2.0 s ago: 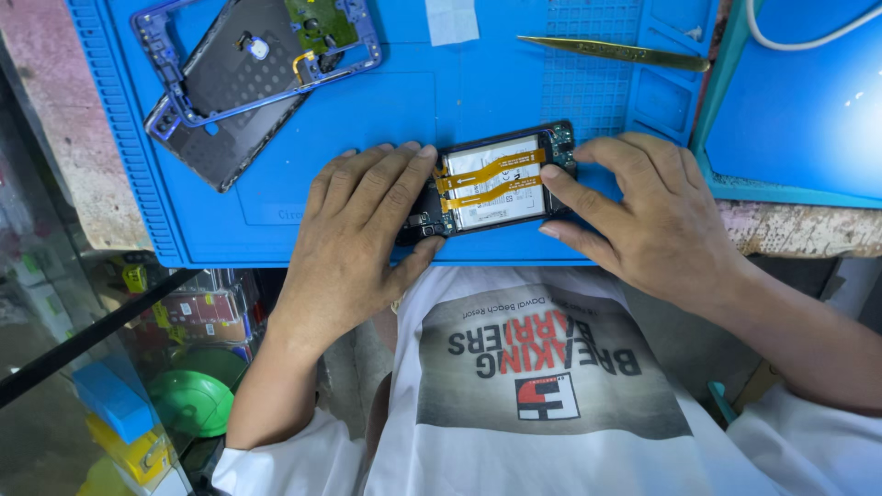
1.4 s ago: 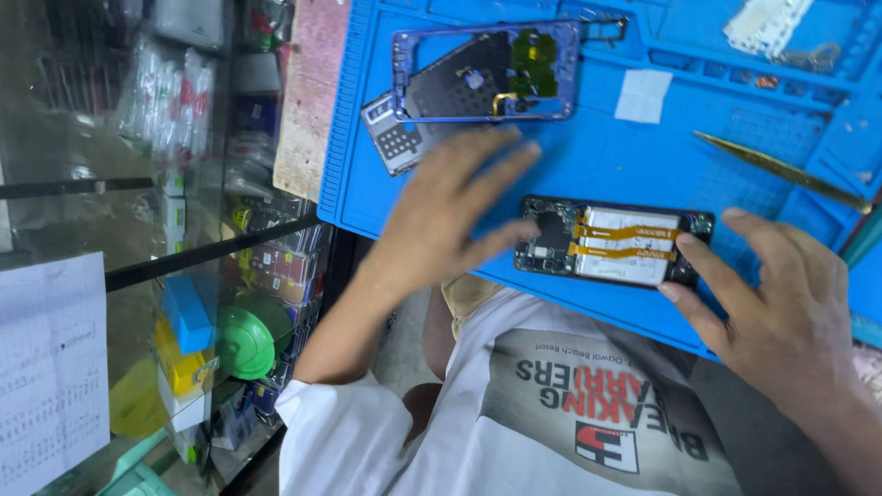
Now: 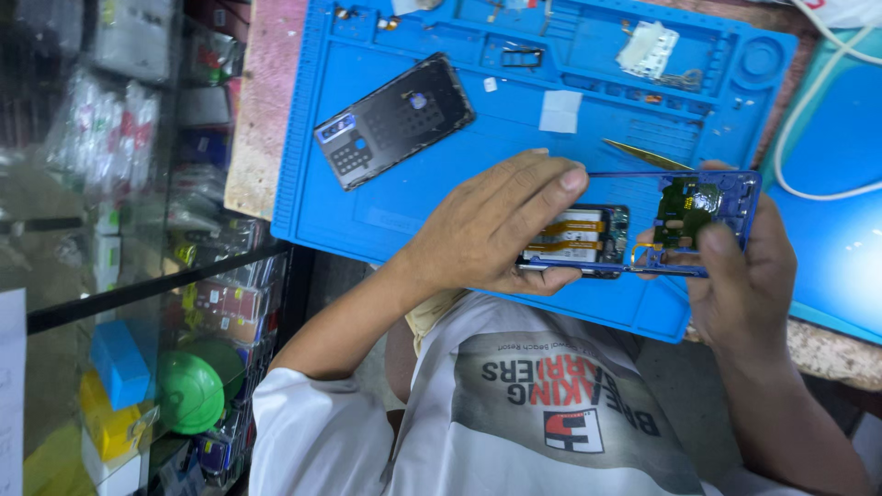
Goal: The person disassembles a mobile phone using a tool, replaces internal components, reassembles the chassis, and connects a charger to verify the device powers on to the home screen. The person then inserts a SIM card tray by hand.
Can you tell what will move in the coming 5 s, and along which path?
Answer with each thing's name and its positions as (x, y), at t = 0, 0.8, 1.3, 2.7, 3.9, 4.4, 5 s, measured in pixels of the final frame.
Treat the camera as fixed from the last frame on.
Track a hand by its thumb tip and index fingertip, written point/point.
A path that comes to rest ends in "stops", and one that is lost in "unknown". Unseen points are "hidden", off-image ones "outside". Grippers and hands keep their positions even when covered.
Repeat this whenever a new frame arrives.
blue phone midframe: (637, 223) (600, 245) stops
gold tweezers: (653, 157) (653, 157) (660, 174) (589, 218) (588, 236) stops
left hand: (575, 271)/(577, 170) (520, 285)/(498, 178) (525, 289)/(490, 178) (534, 284)/(524, 236) stops
right hand: (711, 230)/(707, 177) (675, 260)/(706, 246) (711, 201)/(726, 198) (565, 226)/(572, 219) (558, 236)/(564, 228) (549, 231)/(556, 223) (551, 230)/(559, 222)

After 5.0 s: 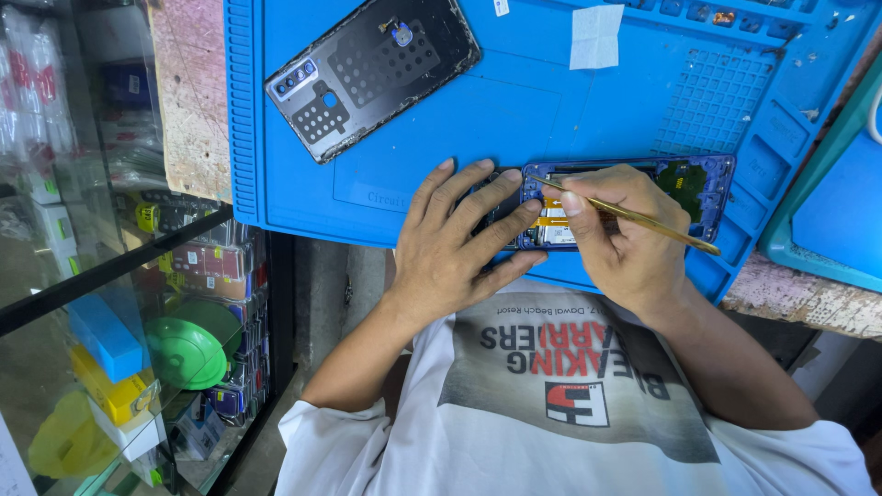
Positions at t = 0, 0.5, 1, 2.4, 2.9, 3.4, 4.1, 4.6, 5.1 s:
blue phone midframe: (624, 204) (625, 204) (625, 204) (624, 206) (636, 231) (587, 91) (558, 42) stops
gold tweezers: (627, 215) (629, 221) (632, 224) (707, 246) (781, 51) (760, 96) stops
left hand: (544, 259)/(534, 209) (544, 261)/(535, 209) (545, 261)/(536, 208) (541, 258)/(531, 216) (567, 266)/(617, 163) (533, 120)/(524, 43) (510, 259)/(512, 214) stops
right hand: (566, 194)/(578, 184) (567, 195)/(576, 185) (567, 197)/(576, 187) (650, 227)/(663, 215) (782, 84)/(824, 77) (607, 232)/(601, 208) (558, 251)/(540, 227) (554, 253)/(540, 227) (539, 253)/(538, 222)

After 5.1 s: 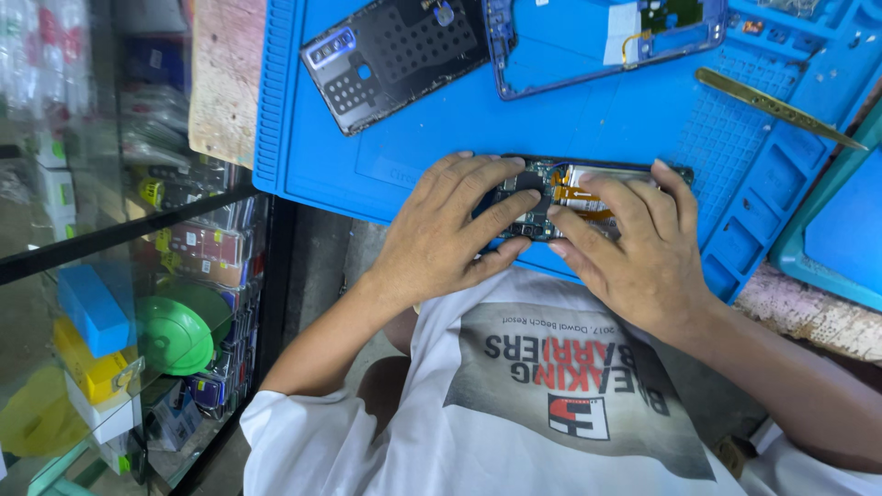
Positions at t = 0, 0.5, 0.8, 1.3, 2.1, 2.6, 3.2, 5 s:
phone body with screen and exposed battery: (586, 203) (580, 201) (586, 194) (592, 190) (594, 191) (591, 190) (595, 192) (606, 190)
left hand: (523, 243)/(531, 196) (514, 249)/(529, 167) (526, 244)/(539, 158) (533, 237)/(538, 147) (534, 238)/(537, 150) (533, 239)/(535, 148) (533, 240)/(536, 154) (556, 220)/(563, 142)
right hand: (553, 247)/(555, 215) (574, 255)/(602, 178) (595, 246)/(611, 164) (577, 252)/(575, 189) (572, 244)/(577, 182) (572, 247)/(575, 176) (570, 243)/(576, 174) (583, 247)/(574, 207)

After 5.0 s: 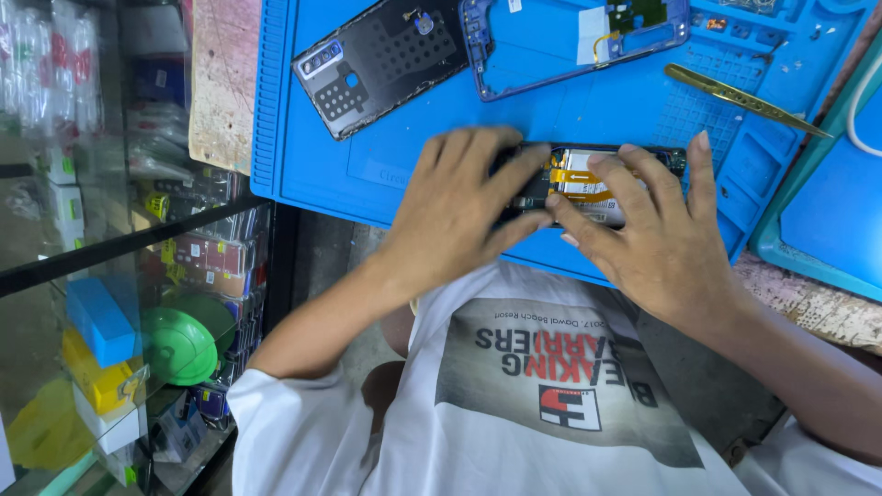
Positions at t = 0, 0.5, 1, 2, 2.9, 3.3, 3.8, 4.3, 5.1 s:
blue phone midframe: (575, 32) (610, 45) (652, 60) (740, 112) (587, 190) (585, 193) (584, 192) (581, 188) (562, 187)
phone body with screen and exposed battery: (586, 186) (576, 176) (576, 176) (576, 176) (574, 192) (572, 195) (573, 194) (579, 187) (561, 188)
right hand: (569, 244)/(557, 204) (610, 273)/(651, 245) (631, 264)/(676, 185) (741, 191)/(692, 63) (564, 253)/(598, 136) (568, 256)/(605, 146) (569, 248)/(602, 146) (583, 257)/(660, 133) (630, 237)/(660, 172)

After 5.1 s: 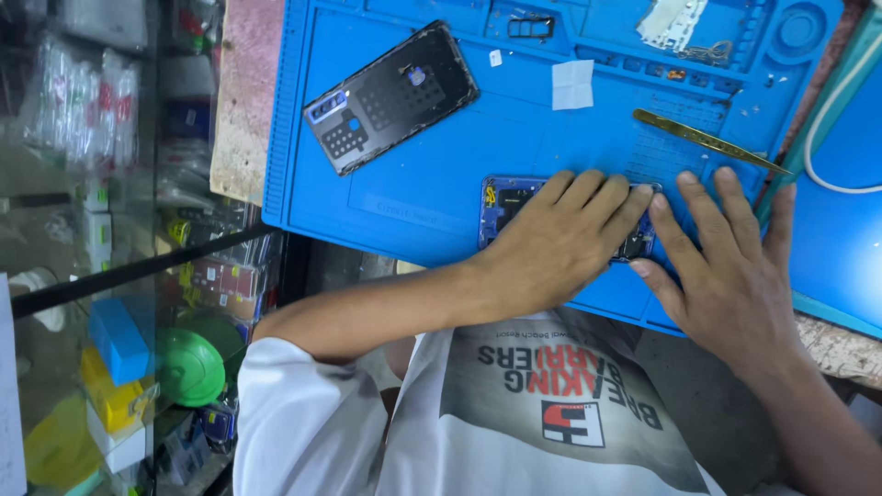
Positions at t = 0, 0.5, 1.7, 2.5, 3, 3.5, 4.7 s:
blue phone midframe: (568, 218) (569, 230) (650, 321) (627, 298) (583, 248) (606, 260) (614, 256)
phone body with screen and exposed battery: (568, 219) (571, 230) (653, 312) (633, 286) (578, 236) (605, 244) (613, 242)
left hand: (606, 253)/(644, 178) (605, 269)/(660, 178) (627, 326)/(643, 298) (616, 298)/(601, 262) (543, 259)/(542, 230) (555, 264)/(565, 242) (630, 281)/(644, 238)
right hand: (635, 267)/(662, 206) (631, 270)/(671, 220) (631, 320)/(651, 282) (607, 279)/(639, 245) (566, 262)/(568, 220) (609, 278)/(615, 231) (659, 282)/(664, 249)

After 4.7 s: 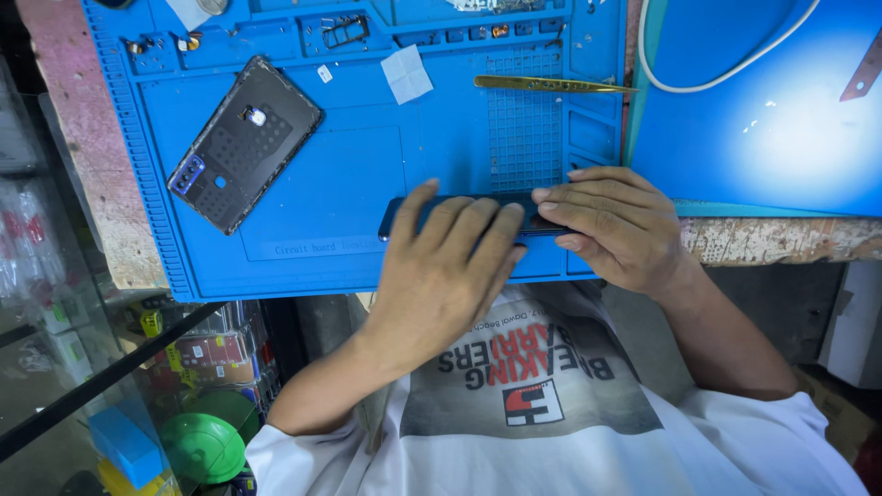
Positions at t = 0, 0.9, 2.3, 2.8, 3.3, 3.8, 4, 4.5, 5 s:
blue phone midframe: (496, 231) (494, 280) (436, 251) (436, 254) (464, 245) (480, 249) (482, 235) (452, 197) (517, 250)
phone body with screen and exposed battery: (496, 216) (493, 271) (429, 238) (430, 241) (457, 227) (472, 228) (476, 219) (454, 206) (521, 240)
left hand: (514, 251)/(509, 208) (489, 293)/(473, 247) (409, 263)/(408, 234) (415, 269)/(415, 241) (424, 265)/(420, 234) (417, 278)/(403, 239) (402, 262)/(397, 233) (402, 223)/(356, 167) (493, 247)/(491, 226)
right hand: (549, 241)/(547, 207) (494, 292)/(489, 244) (422, 262)/(417, 238) (452, 262)/(440, 235) (473, 252)/(471, 211) (534, 246)/(530, 208) (551, 218)/(550, 191) (544, 185)/(543, 170) (561, 261)/(538, 219)

